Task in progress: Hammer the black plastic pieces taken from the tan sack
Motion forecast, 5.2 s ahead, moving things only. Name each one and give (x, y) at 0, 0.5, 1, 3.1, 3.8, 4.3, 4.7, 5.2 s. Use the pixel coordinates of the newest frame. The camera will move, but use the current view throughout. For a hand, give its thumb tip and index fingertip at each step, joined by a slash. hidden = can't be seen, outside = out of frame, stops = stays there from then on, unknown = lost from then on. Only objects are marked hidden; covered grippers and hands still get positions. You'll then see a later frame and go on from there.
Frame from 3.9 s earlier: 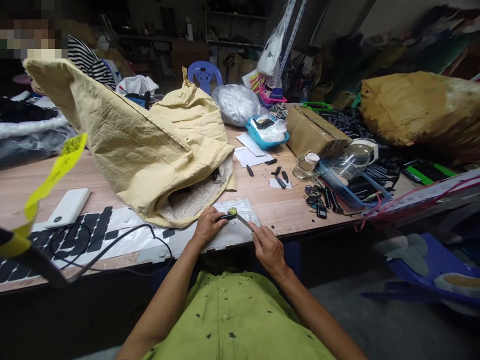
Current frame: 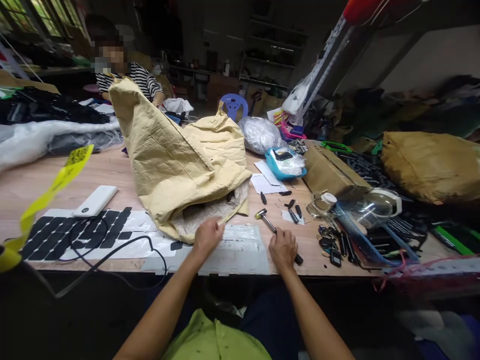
small hammer with black handle: (276, 233) (277, 232) (277, 234) (254, 217) stops
tan woven sack: (186, 168) (186, 162) (188, 157) (190, 116) (201, 135) (207, 146) (207, 161) (210, 145)
left hand: (222, 227)/(224, 226) (205, 172)/(209, 177) (164, 153)/(175, 150) (202, 209)/(200, 190) (200, 219)/(205, 219) (213, 225)/(211, 227) (218, 223)/(213, 221) (212, 219)/(209, 208)
right hand: (275, 237)/(274, 230) (274, 236)/(272, 230) (274, 236)/(272, 230) (224, 30)/(193, 60) (229, 115)/(228, 95) (172, 129)/(187, 118) (190, 131)/(191, 135) (192, 89)/(190, 92)

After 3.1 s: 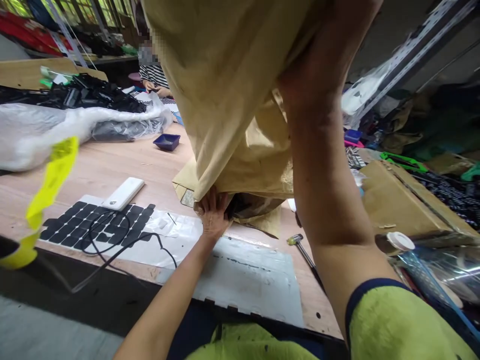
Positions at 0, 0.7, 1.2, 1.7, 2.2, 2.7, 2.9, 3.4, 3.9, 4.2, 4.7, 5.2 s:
small hammer with black handle: (310, 263) (310, 263) (310, 263) (310, 263) (310, 263) (310, 263) (310, 263) (310, 263) (310, 263) (318, 270) (306, 293) (283, 335)
tan woven sack: (233, 110) (242, 136) (241, 146) (237, 163) (243, 145) (238, 161) (240, 157) (245, 153) (247, 163) stops
black plastic piece: hidden hidden hidden hidden hidden hidden hidden (239, 252) (239, 252) (231, 260) (244, 263) (246, 268)
left hand: (224, 214)/(225, 193) (221, 225)/(226, 226) (235, 235)/(232, 237) (240, 234)/(236, 231) (234, 228)/(233, 215) (238, 233)/(238, 218) (237, 230)/(236, 215) (222, 209)/(218, 197) (221, 236)/(223, 228) (227, 250)/(228, 245) (239, 257)/(241, 250) (242, 262)/(244, 256)
right hand: outside/(247, 30) (285, 110)/(288, 82) (204, 122)/(221, 110) (224, 125)/(223, 129) (234, 74)/(231, 79) (249, 113)/(252, 103) (254, 179)/(252, 161) (238, 265)/(243, 243) (263, 254)/(262, 236) (309, 271)/(309, 260) unknown

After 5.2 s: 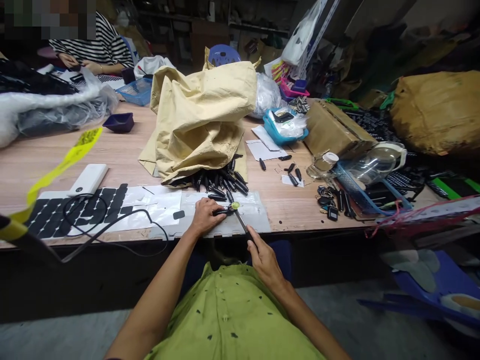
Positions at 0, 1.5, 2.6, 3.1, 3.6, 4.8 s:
small hammer with black handle: (244, 226) (276, 202) (275, 199) (274, 201) (273, 200) (246, 221)
black plastic piece: (217, 198) (217, 198) (217, 198) (219, 197) (227, 211) (224, 211)
left hand: (224, 214)/(225, 210) (227, 216)/(226, 212) (222, 266)/(224, 267) (220, 202)/(222, 195) (223, 212)/(222, 209) (224, 213)/(224, 210)
right hand: (248, 242)/(243, 225) (279, 210)/(275, 201) (280, 210)/(278, 200) (279, 210)/(275, 200) (277, 210)/(274, 199) (256, 231)/(247, 220)

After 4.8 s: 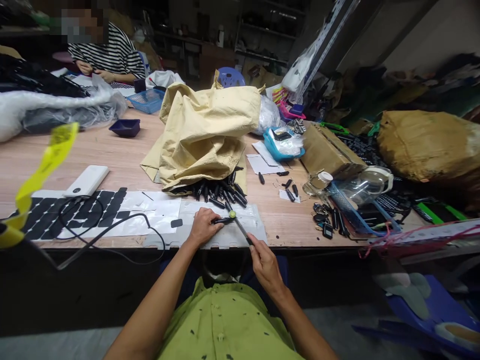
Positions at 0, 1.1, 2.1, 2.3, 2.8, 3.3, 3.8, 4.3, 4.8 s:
small hammer with black handle: (245, 233) (273, 209) (271, 206) (272, 208) (236, 232) (237, 232) (271, 214) (267, 214) (267, 213)
black plastic piece: (217, 204) (217, 204) (220, 219) (218, 217) (216, 218) (216, 218) (219, 217) hidden hidden
right hand: (253, 245)/(245, 232) (275, 217)/(272, 206) (271, 214)/(271, 206) (273, 214)/(273, 205) (239, 241)/(232, 227) (242, 240)/(234, 227) (271, 215)/(268, 210) (268, 215)/(265, 211) (267, 214)/(265, 209)

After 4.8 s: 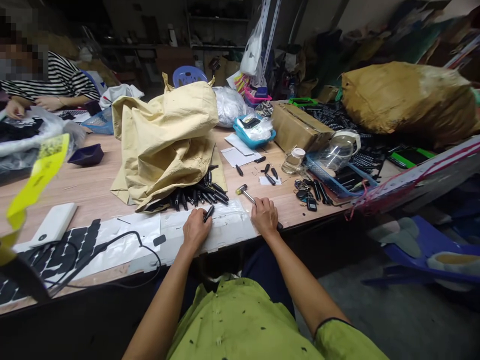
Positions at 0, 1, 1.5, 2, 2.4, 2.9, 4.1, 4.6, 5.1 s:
small hammer with black handle: (255, 204) (227, 231) (246, 210) (262, 205) (263, 204) (260, 204) (259, 205) (221, 233) (226, 232)
black plastic piece: (209, 213) (204, 224) (208, 223) (222, 248) hidden hidden hidden hidden hidden
black plastic piece: hidden hidden (221, 198) (221, 198) (221, 198) (221, 198) (209, 224) (202, 225) (206, 226)
left hand: (208, 217)/(206, 216) (208, 224)/(212, 222) (209, 226)/(210, 223) (220, 248)/(222, 244) (229, 262)/(230, 260) (223, 218)/(227, 213) (210, 227)/(208, 222) stops
right hand: (255, 205)/(252, 200) (232, 236)/(223, 227) (250, 216)/(243, 209) (262, 206)/(259, 200) (262, 206)/(260, 200) (260, 207)/(258, 200) (259, 209)/(255, 203) (226, 237)/(216, 229) (232, 234)/(223, 227)

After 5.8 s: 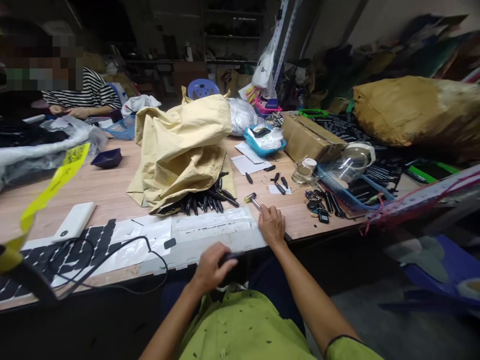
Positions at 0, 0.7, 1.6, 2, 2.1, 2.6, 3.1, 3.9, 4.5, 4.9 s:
small hammer with black handle: (262, 211) (262, 211) (264, 211) (264, 211) (263, 212) (258, 214) (230, 234) (253, 212) (264, 208) (264, 209)
black plastic piece: (218, 205) (218, 205) (225, 205) (226, 213) (223, 218) (217, 228) (213, 228) (216, 229) (248, 280) hidden
left hand: (233, 257)/(231, 255) (243, 238)/(245, 232) (231, 203)/(226, 206) (222, 216)/(221, 217) (219, 221)/(218, 221) (213, 231)/(214, 227) (212, 232)/(213, 228) (215, 232)/(214, 227) (243, 280)/(245, 279) (240, 284)/(243, 277)
right hand: (263, 213)/(261, 207) (261, 213)/(260, 207) (261, 213)/(260, 206) (262, 213)/(260, 206) (262, 213)/(260, 206) (260, 219)/(254, 213) (234, 240)/(224, 229) (257, 217)/(251, 210) (262, 209)/(260, 202) (261, 209)/(260, 202)

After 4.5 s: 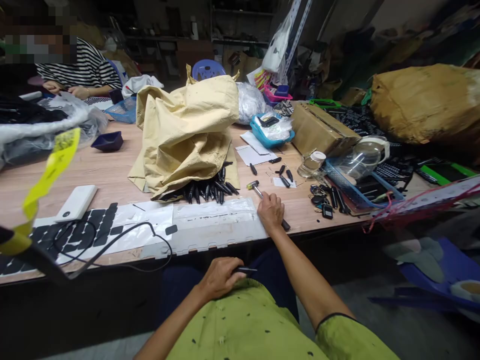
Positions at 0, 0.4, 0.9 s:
left hand: (241, 269)/(243, 268) (238, 272)/(240, 266) (221, 199)/(219, 198)

